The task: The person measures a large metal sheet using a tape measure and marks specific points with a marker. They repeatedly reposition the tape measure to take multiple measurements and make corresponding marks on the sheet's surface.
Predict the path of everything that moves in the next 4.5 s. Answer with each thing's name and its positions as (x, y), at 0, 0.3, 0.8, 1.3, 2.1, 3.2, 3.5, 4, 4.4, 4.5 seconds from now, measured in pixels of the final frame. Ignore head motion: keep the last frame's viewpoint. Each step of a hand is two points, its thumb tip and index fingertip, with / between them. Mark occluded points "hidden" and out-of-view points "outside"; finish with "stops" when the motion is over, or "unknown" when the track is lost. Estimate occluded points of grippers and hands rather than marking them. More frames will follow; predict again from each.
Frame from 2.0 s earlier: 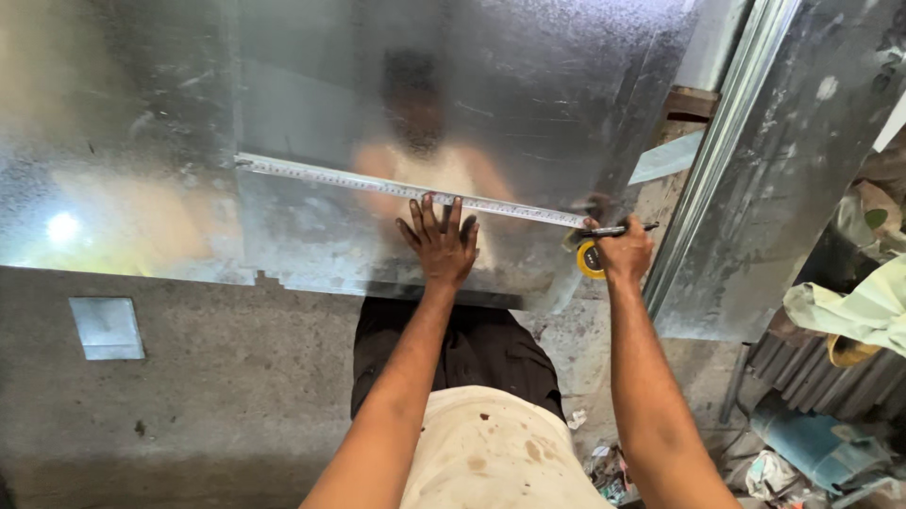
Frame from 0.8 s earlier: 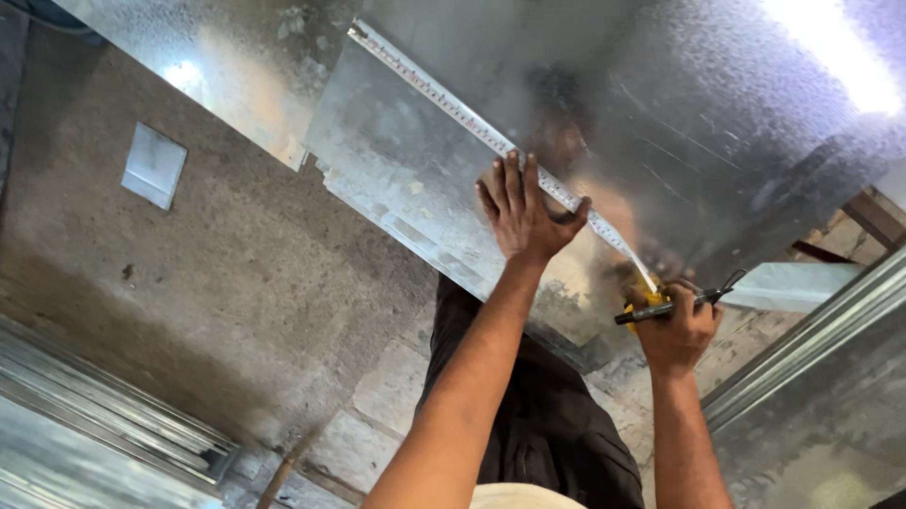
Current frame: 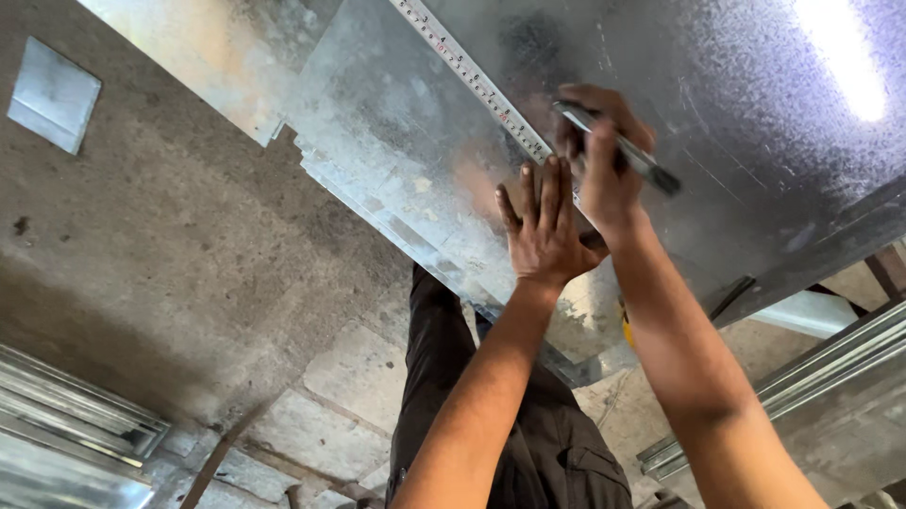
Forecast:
yellow tape measure: (626, 325) (622, 328) (614, 320) (613, 322) (614, 320) (625, 338) (637, 317) (656, 309) stops
black marker pen: (617, 146) (573, 143) (581, 137) (584, 140) (585, 133) (699, 170) (700, 247) (685, 247) (674, 250) (676, 250)
left hand: (597, 220)/(559, 163) (606, 228)/(576, 170) (605, 233)/(578, 171) (603, 233)/(579, 175) (608, 230)/(580, 173) (635, 252)/(589, 170) (622, 235)/(561, 160) (632, 222)/(568, 141) (643, 220)/(584, 139) (644, 215)/(582, 134)
right hand: (598, 126)/(577, 92) (543, 111)/(556, 88) (532, 105)/(543, 91) (534, 106)/(547, 97) (538, 101)/(550, 93) (652, 131)/(665, 126) (654, 209)/(670, 203) (664, 222)/(673, 207) (645, 222)/(654, 209) (641, 219)/(649, 208)

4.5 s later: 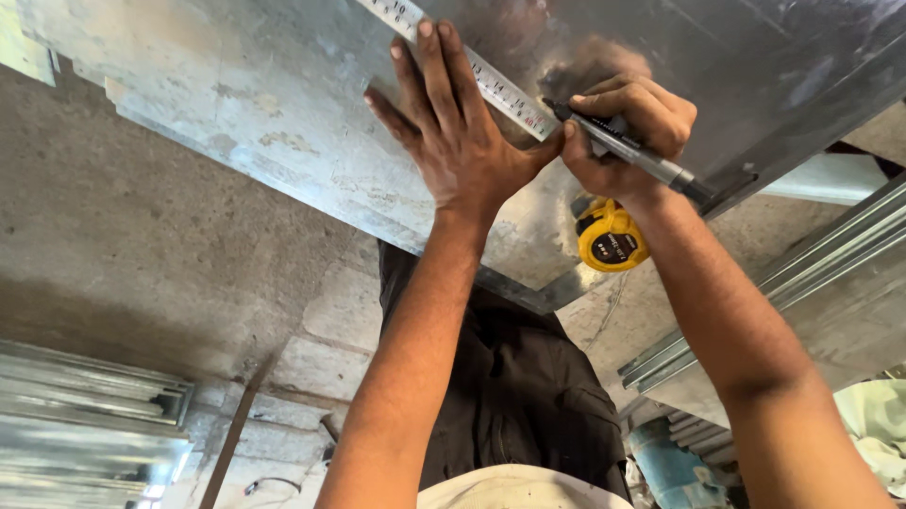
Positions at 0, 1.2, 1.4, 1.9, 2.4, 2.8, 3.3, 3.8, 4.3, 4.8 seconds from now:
yellow tape measure: (612, 236) (609, 224) (607, 225) (606, 220) (619, 214) (629, 216) (632, 215) (627, 220) (640, 221) (681, 204)
black marker pen: (630, 151) (632, 154) (631, 155) (631, 154) (646, 148) (658, 150) (654, 153) (652, 156) (719, 121) (691, 225)
left hand: (578, 112)/(444, 19) (572, 112)/(453, 39) (579, 99)/(453, 15) (573, 97)/(451, 13) (585, 98)/(463, 18) (597, 104)/(465, 34) (597, 103)/(467, 33) (588, 102)/(466, 16) (591, 109)/(461, 28) (626, 94)/outside
right hand: (574, 119)/(583, 101) (577, 102)/(584, 101) (576, 102)/(584, 102) (579, 100)/(585, 99) (583, 92)/(592, 91) (603, 96)/(613, 95) (595, 101)/(605, 99) (599, 97)/(607, 98) (687, 84)/(690, 59) (634, 205)/(709, 179)

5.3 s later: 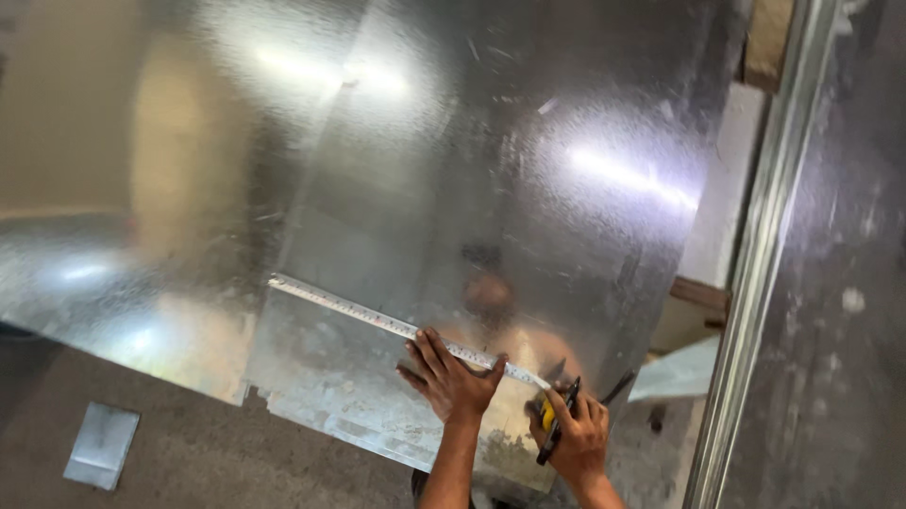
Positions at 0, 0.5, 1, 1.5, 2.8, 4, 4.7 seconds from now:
yellow tape measure: (549, 413) (541, 429) (537, 393) (528, 384) hidden (520, 379) (531, 409)
black marker pen: (558, 421) (548, 436) (543, 399) (540, 385) (523, 335) (532, 383) (541, 405)
left hand: (504, 365)/(425, 333) (502, 368)/(427, 330) (501, 338)/(428, 301) (494, 329)/(420, 297) unknown
right hand: (533, 419)/(549, 390) (524, 428)/(542, 399) (525, 399)/(538, 365) (518, 381)/(533, 355) (511, 327)/(513, 310) (501, 382)/(531, 357) (529, 398)/(542, 384)

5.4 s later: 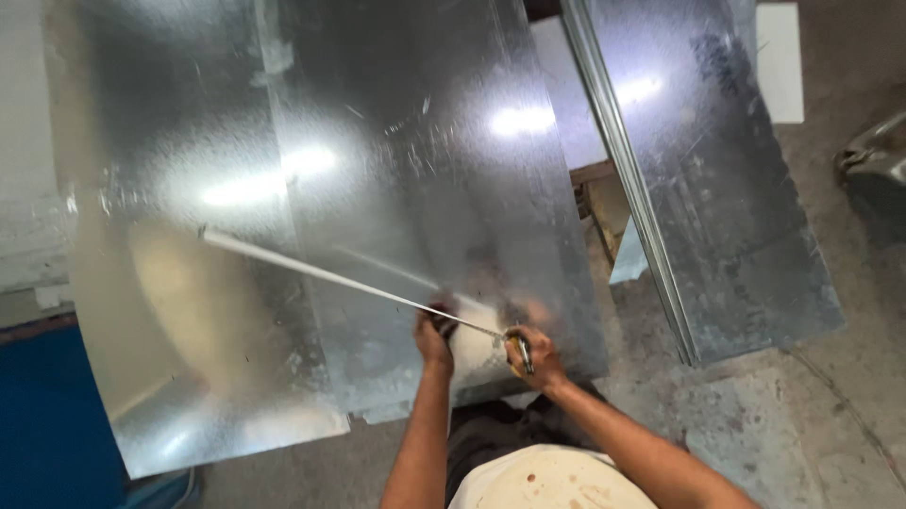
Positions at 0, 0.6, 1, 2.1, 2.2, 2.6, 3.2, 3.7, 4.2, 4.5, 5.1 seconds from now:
yellow tape measure: (515, 352) (419, 310) (336, 325) (348, 336) (349, 335) (352, 336) (352, 333) (352, 332) (351, 336) (380, 376) (416, 433)
black marker pen: (525, 353) (574, 346) (605, 364) (580, 287) (580, 289) (579, 291) (578, 287) (578, 284) (580, 276) (594, 257) (604, 249)
left hand: (426, 309)/(440, 305) (428, 314)/(431, 307) (385, 301)/(384, 295) (392, 314)/(396, 310) (392, 315)/(397, 313) (388, 318)/(402, 307) (385, 316)/(401, 302) (387, 314)/(400, 301) (393, 313)/(402, 301) (402, 351)/(408, 343) (441, 420)/(443, 392)
right hand: (507, 343)/(511, 330) (553, 343)/(566, 328) (588, 354)/(599, 341) (571, 286)/(581, 271) (572, 285)/(581, 272) (574, 287)/(580, 274) (572, 283)/(579, 271) (573, 282)/(580, 269) (564, 271)/(581, 262) (572, 248)/(585, 245) (578, 244)/(598, 237)

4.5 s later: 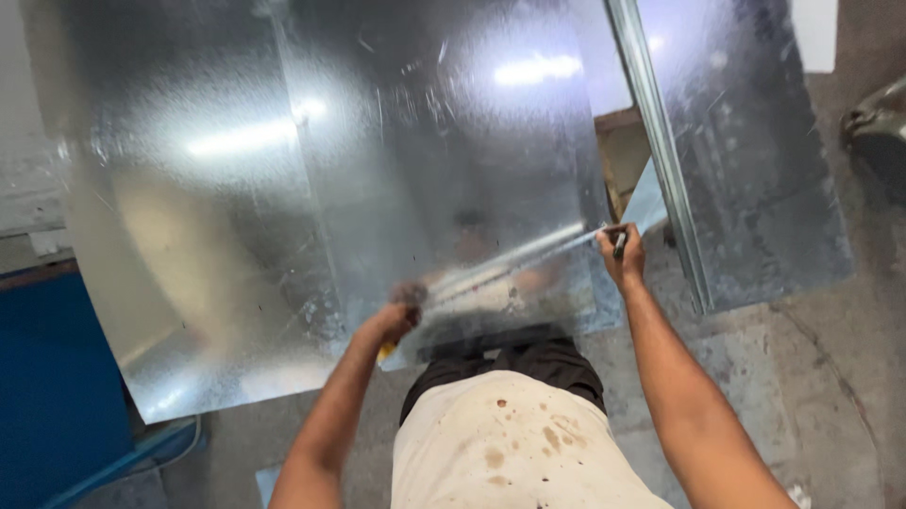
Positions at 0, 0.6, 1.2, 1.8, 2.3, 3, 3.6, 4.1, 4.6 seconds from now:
yellow tape measure: (386, 348) (417, 409) (410, 408) (410, 354) (362, 392) (367, 383) (374, 376) (413, 402) (352, 405)
black marker pen: (620, 245) (631, 235) (638, 249) (563, 285) (622, 356) (616, 284) (622, 290) (655, 276) (583, 276)
large galvanized metal sheet: (446, 177) (446, 177) (446, 177) (446, 177) (426, 177) (463, 133) (473, 139) (450, 165) (354, 173)
left hand: (412, 327)/(418, 320) (445, 399)/(449, 372) (429, 400)/(433, 383) (428, 359)/(400, 338) (373, 361)/(359, 351) (382, 347)/(366, 344) (390, 343)/(373, 343) (418, 371)/(402, 367) (359, 371)/(346, 366)
right hand: (597, 233)/(611, 232) (603, 228)/(626, 222) (609, 240)/(634, 232) (542, 280)/(549, 274) (610, 332)/(620, 325) (592, 272)/(621, 255) (602, 273)/(622, 266) (626, 266)/(652, 263) (564, 261)/(589, 257)

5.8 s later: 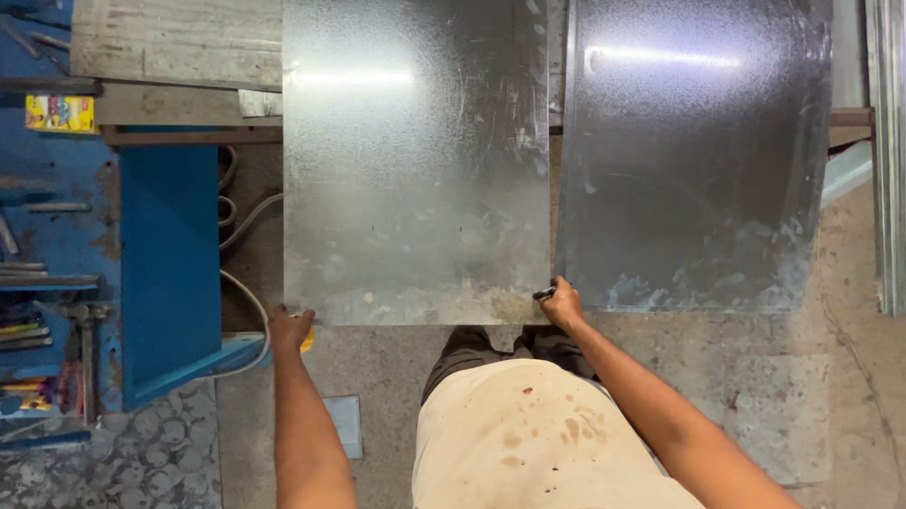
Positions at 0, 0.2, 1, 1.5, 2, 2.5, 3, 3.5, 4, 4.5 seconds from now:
yellow tape measure: (306, 339) (307, 314) (599, 330) (642, 335) (661, 327) (665, 319) (714, 303) (685, 268) (653, 261) (529, 262)
black marker pen: (546, 293) (545, 294) (605, 292) (641, 310) (676, 307) (689, 305) (743, 294) (714, 252) (679, 241) (517, 239)
large galvanized metal sheet: (416, 163) (418, 151) (366, 135) stops
large galvanized metal sheet: (694, 158) (694, 158) (694, 158) (694, 158) (731, 128) (728, 139) (715, 158) (632, 148) (543, 165) (514, 180)
left hand: (314, 305)/(279, 301) (316, 303)/(273, 304) (610, 318)/(584, 286) (507, 257)/(493, 260) (502, 287)/(490, 283) (493, 291)/(465, 287) (456, 291)/(453, 304) (423, 280)/(427, 297) (392, 276)/(397, 297) (393, 283)/(392, 303)
right hand: (537, 292)/(549, 281) (530, 290)/(548, 288) (593, 290)/(582, 282) (624, 308)/(623, 308) (659, 295)/(653, 300) (673, 288)/(664, 291) (730, 269)/(730, 278) (700, 233)/(703, 240) (659, 223)/(655, 229) (510, 244)/(507, 233)

